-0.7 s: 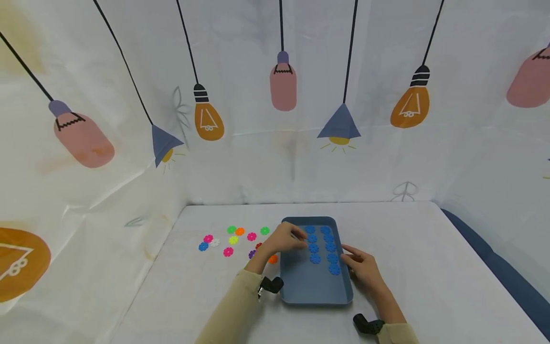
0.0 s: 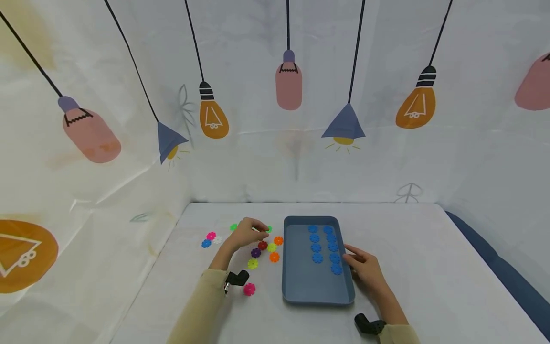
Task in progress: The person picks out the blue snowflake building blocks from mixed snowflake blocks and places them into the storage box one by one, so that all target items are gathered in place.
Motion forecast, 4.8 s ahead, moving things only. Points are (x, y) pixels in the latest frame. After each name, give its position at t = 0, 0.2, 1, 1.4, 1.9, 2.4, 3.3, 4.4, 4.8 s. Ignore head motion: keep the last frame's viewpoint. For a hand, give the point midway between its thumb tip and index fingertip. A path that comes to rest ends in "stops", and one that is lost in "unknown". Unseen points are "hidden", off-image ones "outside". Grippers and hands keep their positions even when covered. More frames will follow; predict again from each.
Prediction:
blue snowflake block: (206, 244) (206, 244) (206, 244) (206, 244) (208, 243) (207, 241) (232, 236) (277, 240) (292, 248)
left hand: (268, 235) (257, 236) (223, 240) (211, 240) (203, 242) (205, 244) (230, 237) (276, 242) (293, 249)

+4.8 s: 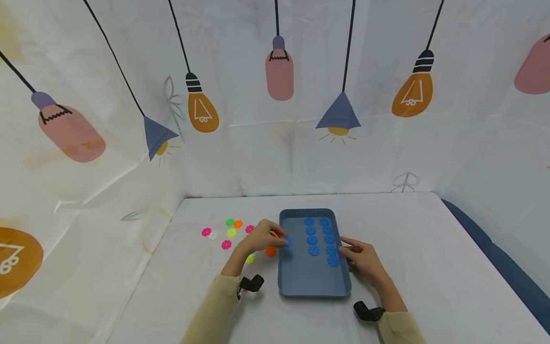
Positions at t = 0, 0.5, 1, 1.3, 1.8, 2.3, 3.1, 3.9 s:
blue snowflake block: (287, 244) (301, 250) (308, 252) (312, 255) (313, 260) stops
left hand: (289, 244) (302, 249) (310, 251) (313, 252) (314, 259) (314, 261) stops

